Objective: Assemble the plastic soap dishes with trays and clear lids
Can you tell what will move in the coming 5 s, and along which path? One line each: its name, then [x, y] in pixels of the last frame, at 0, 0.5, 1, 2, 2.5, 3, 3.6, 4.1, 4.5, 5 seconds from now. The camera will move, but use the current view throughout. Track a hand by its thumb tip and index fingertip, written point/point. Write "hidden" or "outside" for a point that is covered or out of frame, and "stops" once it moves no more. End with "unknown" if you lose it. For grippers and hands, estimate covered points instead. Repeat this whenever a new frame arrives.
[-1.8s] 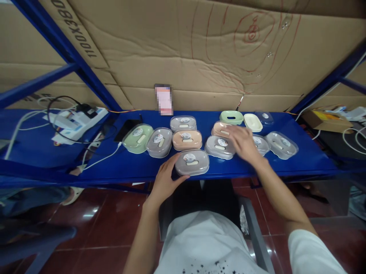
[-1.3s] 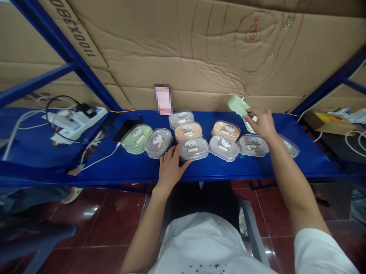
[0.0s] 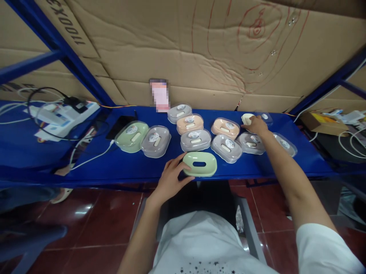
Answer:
green slotted soap tray: [200, 164] [181, 162] [194, 161] [199, 162] [200, 163] [199, 167] [197, 166] [200, 162] [199, 162] [222, 152]
cream soap dish base: [248, 119] [239, 118] [199, 170] [199, 162] [200, 163] hidden hidden hidden hidden hidden
clear plastic lid: [266, 118] [266, 118] [266, 118] [264, 118] [271, 105] [200, 163] [198, 164] [200, 159] [200, 159] [222, 150]
gray lidded soap dish: [196, 140] [196, 140] [196, 140] [196, 140] [196, 140] [196, 140] [196, 140] [196, 140] [196, 140] [211, 133]
gray lidded soap dish: [226, 148] [226, 148] [226, 148] [226, 148] [226, 148] [226, 148] [226, 148] [228, 143] [234, 118] [234, 118]
gray lidded soap dish: [251, 143] [251, 143] [251, 143] [251, 143] [251, 143] [251, 143] [251, 143] [251, 143] [251, 138] [245, 130]
gray lidded soap dish: [285, 145] [285, 145] [285, 145] [285, 145] [285, 145] [285, 145] [285, 145] [285, 145] [287, 148] [275, 134]
left hand: [191, 176]/[189, 171] [176, 180]/[166, 172] [190, 175]/[185, 169] [193, 175]/[191, 160] [191, 175]/[187, 156] [191, 178]/[184, 155] [193, 179]/[189, 157] [193, 173]/[191, 156] [195, 173]/[183, 149] [223, 161]/[212, 141]
right hand: [241, 125]/[250, 120] [238, 135]/[240, 130] [217, 174]/[214, 166] [263, 116]/[269, 115] [263, 108]/[270, 104] [208, 177]/[200, 163] [205, 177]/[197, 163] [231, 155]/[219, 149] [251, 141]/[255, 131] [249, 135]/[256, 125]

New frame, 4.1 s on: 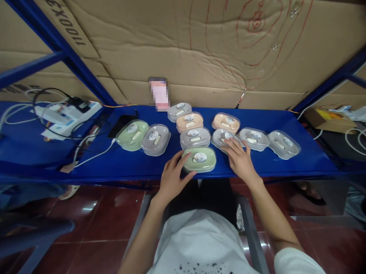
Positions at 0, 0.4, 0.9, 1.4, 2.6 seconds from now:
green slotted soap tray: [199, 160] [198, 160] [221, 150] [219, 150] [234, 139]
clear plastic lid: [200, 158] [200, 158] [222, 148] [222, 147] [235, 136]
gray lidded soap dish: [156, 139] [156, 139] [156, 139] [156, 139] [161, 133]
gray lidded soap dish: [180, 112] [180, 112] [180, 112] [181, 111] [187, 111]
peach lidded soap dish: [190, 122] [190, 122] [190, 122] [192, 122] [201, 119]
gray lidded soap dish: [195, 138] [195, 138] [211, 131] [213, 130] [213, 130]
gray lidded soap dish: [225, 140] [230, 115] stops
gray lidded soap dish: [254, 139] [251, 135] [245, 127] [244, 124] [244, 124]
gray lidded soap dish: [284, 145] [289, 145] [277, 132] [265, 120] [265, 120]
left hand: [193, 171]/[191, 154] [194, 171]/[183, 148] [222, 159]/[212, 139] [191, 125]/[178, 114] [165, 137]/[152, 127]
right hand: [231, 154]/[219, 148] [251, 139]/[256, 129] [250, 133]/[257, 123] [229, 154]/[227, 139] [241, 156]/[238, 150]

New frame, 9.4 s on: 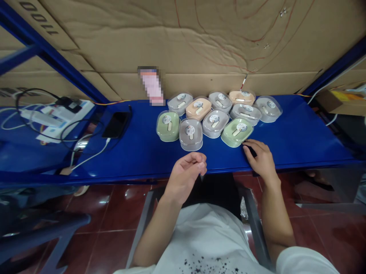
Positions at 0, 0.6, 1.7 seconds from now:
left hand: [207, 164]/[200, 165] [210, 170]/[202, 174] [203, 172]/[201, 176]

